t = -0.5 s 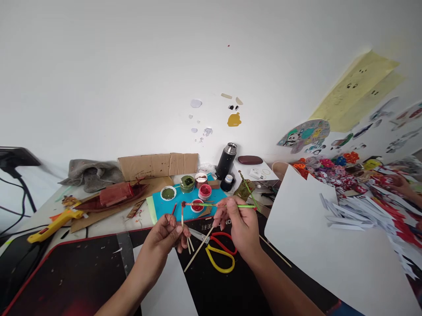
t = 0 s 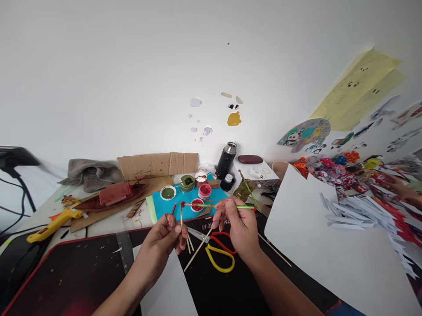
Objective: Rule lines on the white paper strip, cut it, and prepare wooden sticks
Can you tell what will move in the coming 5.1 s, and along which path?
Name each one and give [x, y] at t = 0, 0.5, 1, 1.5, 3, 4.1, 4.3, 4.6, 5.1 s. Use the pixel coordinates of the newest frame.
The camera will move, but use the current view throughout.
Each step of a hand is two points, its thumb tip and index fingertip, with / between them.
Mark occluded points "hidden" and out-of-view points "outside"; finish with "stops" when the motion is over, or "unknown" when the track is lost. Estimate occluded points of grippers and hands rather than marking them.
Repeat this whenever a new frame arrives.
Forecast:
green-handled paintbrush: [218, 206] [218, 208] [218, 210] [221, 212] [224, 210] [222, 217] [224, 214] stops
left hand: [185, 225]/[173, 230] [185, 224]/[173, 228] [188, 225]/[172, 228] [190, 228]/[173, 230] [193, 229]/[175, 231] stops
right hand: [228, 198]/[216, 209] [229, 198]/[218, 211] [230, 200]/[218, 213] [231, 201]/[219, 214] [234, 202]/[223, 214] [233, 206]/[221, 219] stops

